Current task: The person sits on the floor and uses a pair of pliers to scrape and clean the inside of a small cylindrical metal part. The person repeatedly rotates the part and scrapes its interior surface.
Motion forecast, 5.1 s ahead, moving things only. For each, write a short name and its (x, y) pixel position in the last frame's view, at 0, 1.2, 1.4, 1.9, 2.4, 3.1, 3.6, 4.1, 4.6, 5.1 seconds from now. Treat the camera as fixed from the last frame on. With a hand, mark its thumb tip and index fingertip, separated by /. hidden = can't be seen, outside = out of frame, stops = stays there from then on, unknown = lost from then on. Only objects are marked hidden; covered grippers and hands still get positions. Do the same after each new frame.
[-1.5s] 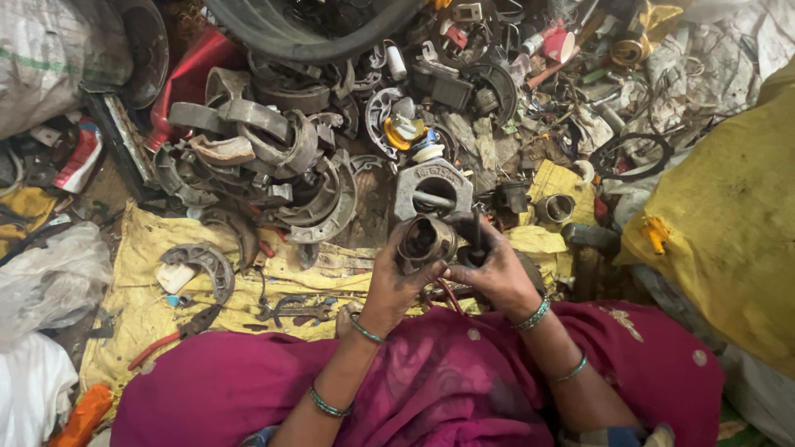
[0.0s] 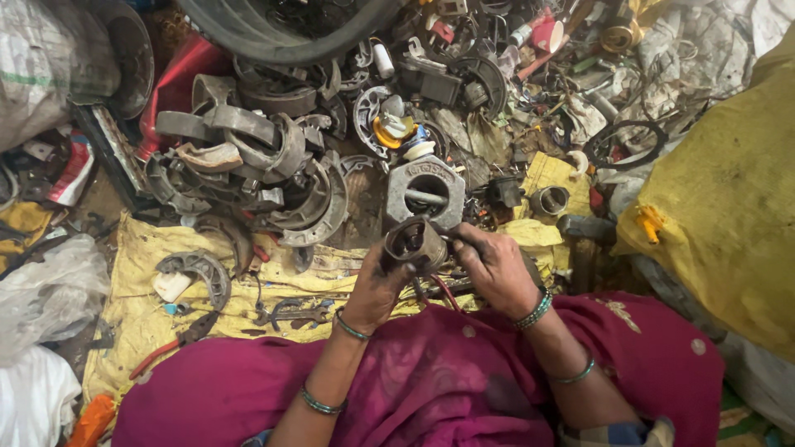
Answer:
small cylindrical metal piston: (416, 245) (416, 244) (416, 242) (395, 229) (382, 242) (360, 230) (334, 218) (335, 209) (338, 214) (340, 220)
long pliers with dark red handles: (435, 289) (435, 289) (435, 289) (435, 289) (435, 289) (408, 279) (464, 242) (417, 253) (402, 266) (401, 266)
black-handled screwdriver: (462, 240) (467, 244) (447, 272) (493, 261) (526, 253) stops
left hand: (411, 265)/(413, 231) (414, 265)/(414, 228) (421, 262)/(412, 223) (415, 250)/(390, 210) (401, 243)/(387, 224) (386, 240)/(360, 209) (365, 230)/(320, 193) (357, 224)/(326, 185) (358, 236)/(335, 185) (363, 244)/(344, 191)
right hand: (460, 244)/(455, 242) (457, 254)/(453, 248) (443, 269)/(437, 263) (527, 212)/(529, 216) (456, 254)/(457, 247) (428, 278)/(431, 273) (448, 257)/(434, 244) (429, 294)/(441, 292) (425, 304)/(437, 297) (427, 306)/(428, 289)

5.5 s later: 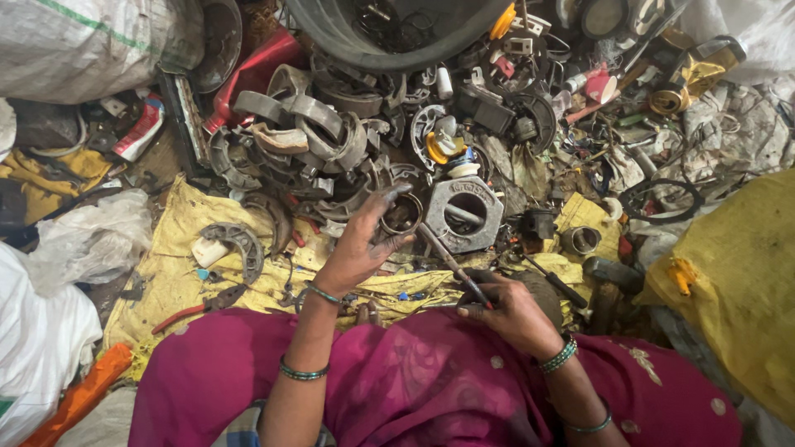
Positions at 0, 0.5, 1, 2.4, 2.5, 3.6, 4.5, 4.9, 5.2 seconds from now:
small cylindrical metal piston: (400, 214) (400, 217) (401, 218) (405, 224) (406, 224) (430, 222) (402, 242) stops
long pliers with dark red handles: (453, 266) (453, 268) (454, 269) (452, 272) (453, 272) (462, 266) (448, 271) (438, 274) (432, 274)
left hand: (415, 240)/(407, 187) (415, 245)/(408, 191) (416, 247)/(409, 191) (414, 251)/(413, 196) (416, 249)/(413, 195) (441, 239)/(423, 196) (381, 205)/(384, 241) (377, 210)/(380, 247) (381, 210)/(386, 238)
right hand: (460, 315)/(465, 294) (463, 317)/(467, 303) (465, 318)/(468, 305) (456, 311)/(464, 297) (457, 310)/(465, 298) (455, 300)/(451, 293) (456, 297)/(470, 285) (438, 305)/(452, 297) (434, 301)/(441, 295)

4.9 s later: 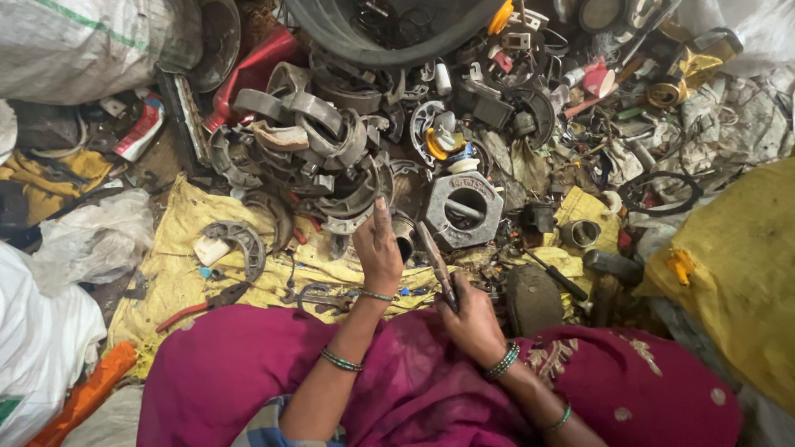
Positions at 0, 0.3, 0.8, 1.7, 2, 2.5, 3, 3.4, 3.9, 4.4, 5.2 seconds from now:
small cylindrical metal piston: (401, 236) (398, 237) (402, 233) (439, 262) (460, 254) (431, 220) (432, 229) (465, 256) (486, 256) (566, 201) (506, 255)
long pliers with dark red handles: (440, 267) (434, 268) (479, 247) (465, 255) (487, 244) (476, 246) (437, 292) (431, 338) stops
left hand: (379, 205)/(381, 242) (383, 205)/(388, 233) (377, 194)/(380, 229) (423, 224)/(438, 222) (468, 246)/(460, 230) (453, 243)/(435, 204) (453, 247)/(422, 193) (457, 278)/(461, 231) (464, 287)/(462, 237) (439, 244)/(425, 214) (441, 250)/(425, 221)
right hand: (439, 299)/(453, 291) (435, 296)/(442, 289) (469, 276)/(464, 264) (462, 277)/(454, 266) (484, 266)/(477, 259) (464, 267)/(465, 249) (428, 294)/(431, 276) (462, 262)/(471, 235) (507, 259)/(492, 240) (553, 213)/(584, 187) (494, 252)/(519, 216)

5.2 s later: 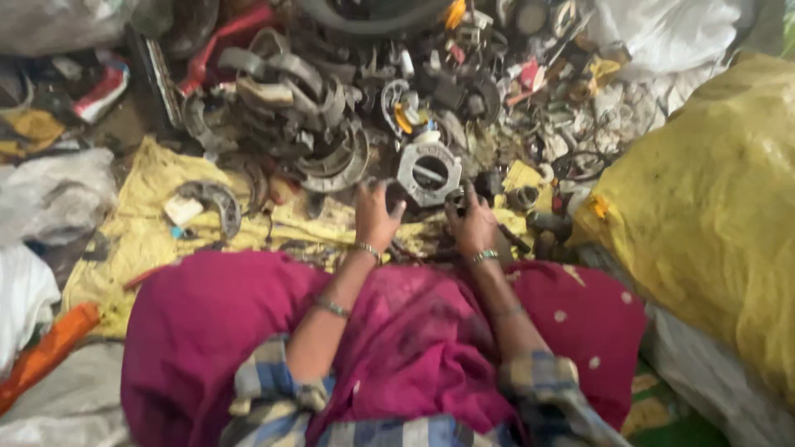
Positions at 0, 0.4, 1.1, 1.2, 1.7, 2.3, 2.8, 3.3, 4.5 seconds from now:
small cylindrical metal piston: (458, 202) (469, 185) (459, 191) (455, 195) (442, 198) (441, 204) (437, 213) (440, 211) (456, 221)
left hand: (401, 205)/(387, 178) (398, 206)/(384, 181) (411, 195)/(402, 178) (417, 191)/(416, 176) (435, 216)/(431, 176) (433, 209)/(429, 182) (425, 212)/(424, 195) (423, 215)/(430, 196) (444, 232)/(442, 214)
right hand: (448, 200)/(468, 168) (453, 186)/(474, 158) (444, 205)/(469, 180) (441, 211)/(467, 179) (434, 225)/(451, 183) (440, 228)/(448, 189) (438, 238)/(441, 197) (443, 231)/(442, 197) (468, 209)/(453, 209)

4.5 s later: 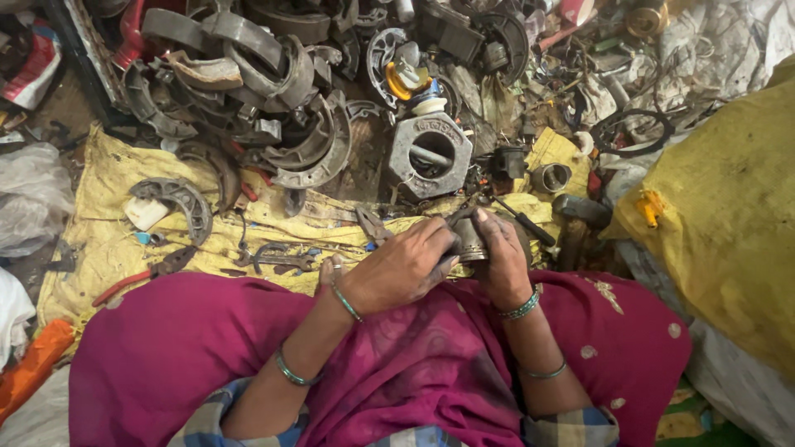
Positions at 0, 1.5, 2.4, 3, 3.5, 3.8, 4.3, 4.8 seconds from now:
small cylindrical metal piston: (470, 240) (456, 240) (434, 207) (429, 210) (400, 191) stops
black-handled screwdriver: (527, 222) hidden hidden hidden (468, 240) (431, 252) (439, 247) (441, 245)
left hand: (453, 264)/(450, 242) (437, 264)/(439, 200) (411, 217)/(416, 182) (414, 230)/(407, 184) (387, 202)/(381, 169) (395, 216)/(377, 170) (403, 221)/(380, 168) (409, 224)/(386, 170)
right hand: (486, 218)/(468, 213) (516, 210)/(529, 207) (530, 214)/(530, 212) (530, 212)/(532, 209) (466, 247)/(460, 207) (437, 269)/(431, 233) (442, 267)/(435, 228) (447, 269)/(441, 227)

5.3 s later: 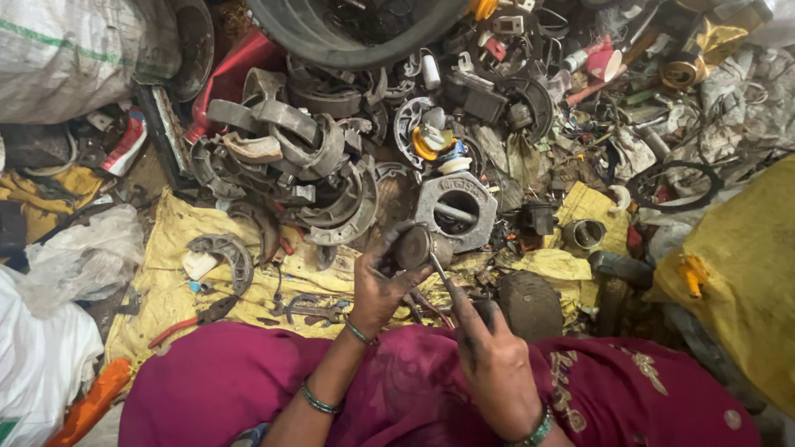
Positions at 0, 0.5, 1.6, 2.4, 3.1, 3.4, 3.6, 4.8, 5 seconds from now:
small cylindrical metal piston: (422, 250) (460, 293) (422, 251) (435, 263) (430, 257) (457, 280) (433, 255) stops
black-handled screwdriver: (453, 296) (563, 260) (471, 300) (498, 280) (473, 296) (496, 292) (483, 292) (484, 296) (483, 299)
left hand: (429, 271)/(414, 225) (466, 314)/(458, 260) (428, 278)/(411, 227) (441, 288)/(428, 239) (438, 282)/(421, 232) (467, 308)/(454, 253) (439, 279)/(423, 232) stops
right hand: (462, 329)/(457, 282) (543, 264)/(553, 220) (472, 317)/(467, 286) (506, 293)/(501, 264) (480, 319)/(472, 280) (493, 299)/(489, 265) (489, 314)/(482, 278) (492, 320)/(489, 286) (486, 321)/(482, 287)

